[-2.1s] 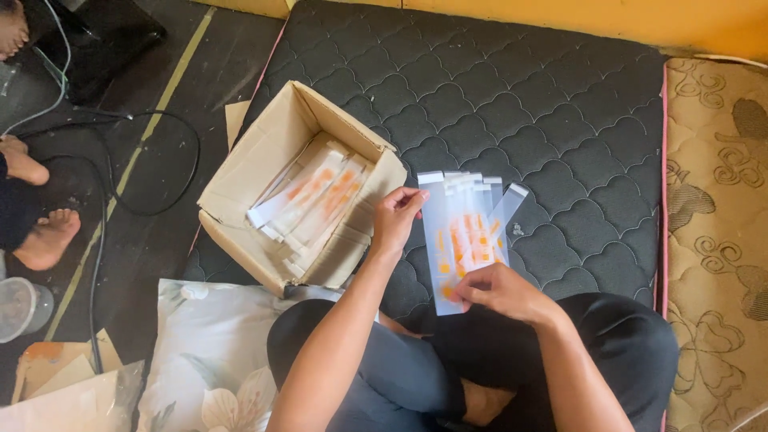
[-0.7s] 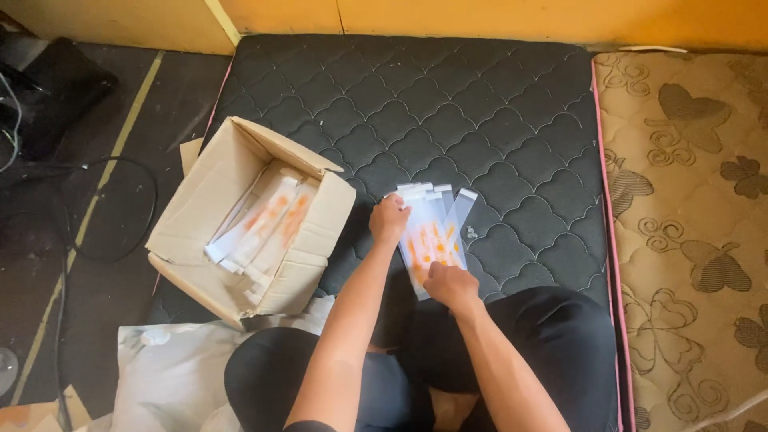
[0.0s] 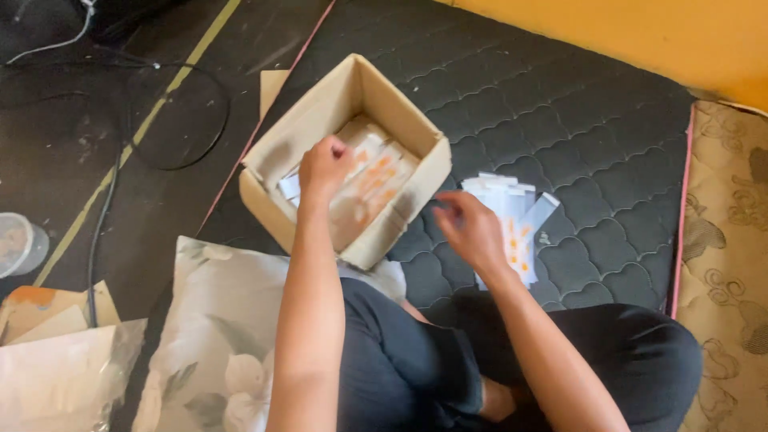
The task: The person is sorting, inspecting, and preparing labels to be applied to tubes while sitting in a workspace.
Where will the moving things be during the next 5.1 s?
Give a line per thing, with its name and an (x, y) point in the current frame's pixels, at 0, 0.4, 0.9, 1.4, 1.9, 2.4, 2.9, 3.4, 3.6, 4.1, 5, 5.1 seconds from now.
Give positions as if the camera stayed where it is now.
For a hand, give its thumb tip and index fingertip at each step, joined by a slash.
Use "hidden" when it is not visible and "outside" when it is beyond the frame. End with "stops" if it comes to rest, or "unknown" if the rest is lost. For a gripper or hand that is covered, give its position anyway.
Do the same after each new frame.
translucent label strip with orange print: hidden hidden (355, 184) (390, 148) (554, 237) (526, 217) (508, 208) (515, 207) (517, 207) (512, 209) (522, 260) (519, 262)
left hand: (353, 157)/(350, 155) (328, 182)/(326, 178) (330, 180)/(337, 182) (399, 190)/(401, 175) (505, 237)/(503, 228) (470, 208)/(463, 196) (455, 188)/(450, 187) (453, 188)/(454, 185) (455, 188)/(457, 184) (449, 187)/(451, 182) (514, 233)/(509, 239) (509, 231)/(504, 236)
right hand: (438, 216)/(439, 203) (363, 189)/(357, 181) (363, 189)/(369, 183) (391, 167)/(400, 169) (519, 230)/(517, 226) (556, 217)/(556, 220) (561, 216)/(555, 216) (571, 215)/(562, 214) (571, 216)/(563, 215) (565, 218)/(559, 218) (514, 242)/(516, 231) (513, 245)/(514, 231)

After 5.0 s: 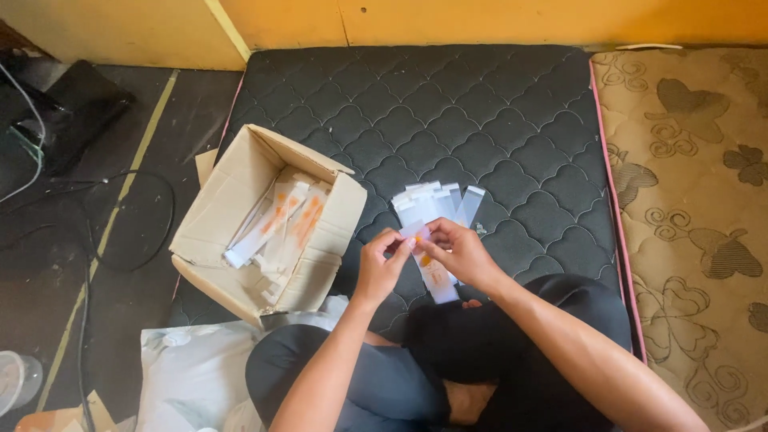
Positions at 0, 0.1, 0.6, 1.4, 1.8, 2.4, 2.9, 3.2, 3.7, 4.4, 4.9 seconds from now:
translucent label strip with orange print: (430, 262) (429, 264) (402, 260) (399, 250) (399, 251) (400, 238) (445, 199) (472, 228) (437, 204) (429, 202) (428, 202)
left hand: (412, 239)/(411, 246) (409, 238)/(408, 244) (384, 206)/(384, 212) (379, 201)/(380, 206) (380, 201)/(380, 207) (359, 201)/(359, 200) (396, 218)/(390, 216) (433, 241)/(425, 239) (384, 221)/(374, 223) (375, 218)/(364, 220) (374, 218)/(364, 220)
right hand: (419, 247)/(419, 235) (420, 250)/(419, 236) (409, 287)/(416, 278) (412, 294)/(417, 284) (413, 295)/(416, 286) (428, 263)/(425, 262) (469, 200)/(463, 201) (437, 233)/(438, 236) (466, 199)/(468, 200) (475, 192)/(479, 191) (473, 193)/(476, 192)

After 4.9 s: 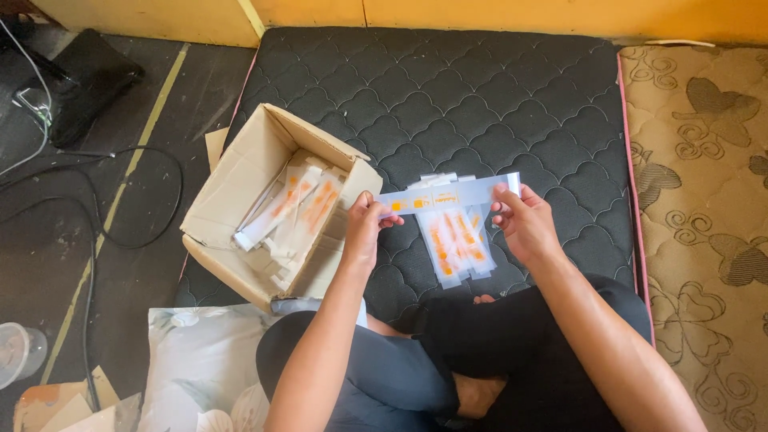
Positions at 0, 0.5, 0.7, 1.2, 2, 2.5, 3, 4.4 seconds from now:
translucent label strip with orange print: (446, 196) (450, 198) (465, 211) (438, 244) (414, 247) (414, 247) (421, 239) (410, 243)
left hand: (389, 209)/(378, 210) (395, 219)/(389, 217) (419, 251)/(418, 243) (426, 219)/(423, 223) (389, 193)/(388, 194) (389, 193)/(388, 195) (396, 204)/(393, 202) (386, 194)/(386, 196)
right hand: (495, 188)/(497, 187) (494, 191)/(497, 186) (485, 194)/(486, 184) (439, 244)/(441, 227) (430, 305)/(430, 301) (430, 305)/(430, 301) (438, 277)/(437, 273) (459, 231)/(419, 255)

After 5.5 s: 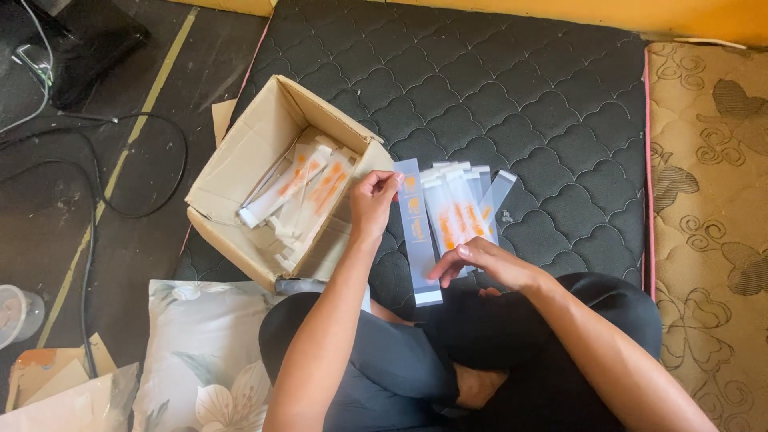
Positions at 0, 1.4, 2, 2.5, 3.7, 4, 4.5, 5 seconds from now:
translucent label strip with orange print: (416, 232) (461, 199) (445, 196) (444, 195) (469, 241) (494, 244) (457, 275) (443, 275)
left hand: (402, 176)/(401, 178) (395, 201)/(395, 209) (381, 198)/(382, 217) (378, 203)/(388, 206) (391, 247)/(394, 249) (435, 273)/(432, 277) (434, 247)/(437, 250) (421, 217)/(420, 230)
right hand: (457, 244)/(430, 277) (493, 194)/(493, 194) (500, 188)/(501, 189) (495, 199)/(497, 192) (538, 231)/(536, 246) (545, 213)/(538, 211) (445, 248)/(448, 242) (447, 297)/(445, 293)

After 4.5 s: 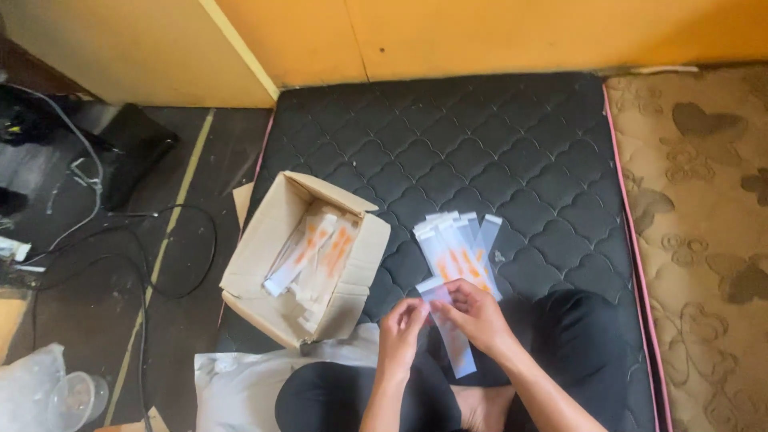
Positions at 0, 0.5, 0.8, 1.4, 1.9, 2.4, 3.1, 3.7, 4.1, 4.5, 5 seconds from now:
translucent label strip with orange print: (449, 328) (439, 328) (438, 323) (433, 313) (433, 298) (469, 313) (437, 293) (432, 291) (435, 288) stops
left hand: (426, 306)/(430, 307) (414, 280)/(415, 290) (412, 276)/(413, 287) (406, 270)/(407, 281) (401, 269)/(402, 271) (414, 304)/(412, 304) (388, 306)/(390, 304) (384, 304)/(384, 299) stops
right hand: (436, 305)/(438, 299) (444, 347)/(444, 343) (454, 368)/(453, 362) (451, 360)/(453, 356) (466, 339)/(466, 335) (435, 320)/(433, 322) (475, 288)/(473, 291) (493, 279)/(490, 283) (492, 278)/(490, 281) (486, 280)/(489, 282) (486, 277)/(489, 279)

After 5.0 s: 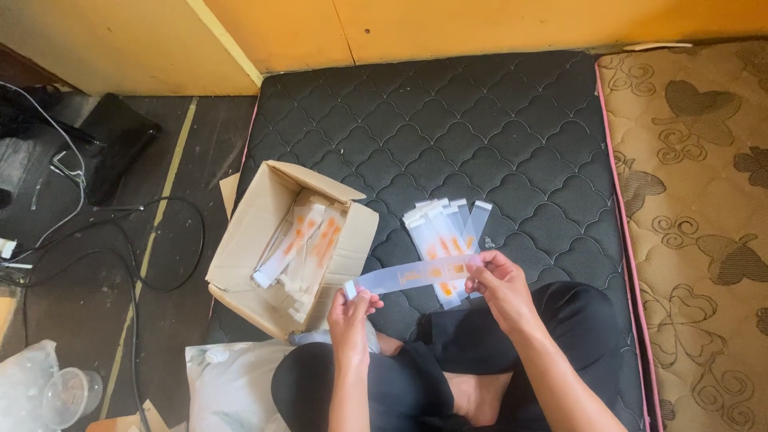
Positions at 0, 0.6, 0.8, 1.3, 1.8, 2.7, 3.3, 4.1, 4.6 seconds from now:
translucent label strip with orange print: (414, 274) (428, 297) (431, 299) (420, 292) (420, 288) (419, 298) (435, 291) (422, 289) (416, 279)
left hand: (368, 292)/(367, 287) (414, 285)/(414, 281) (407, 269)/(408, 269) (391, 241)/(392, 245) (393, 239)/(394, 242) (397, 251)/(386, 238) (430, 291)/(432, 272) (401, 245)/(401, 247) (398, 236)/(398, 241)
right hand: (470, 264)/(473, 266) (425, 280)/(423, 269) (425, 291)/(426, 271) (439, 328)/(437, 317) (439, 328)/(437, 319) (437, 335)/(435, 334) (464, 279)/(432, 284) (440, 302)/(426, 299) (446, 323)/(434, 325)

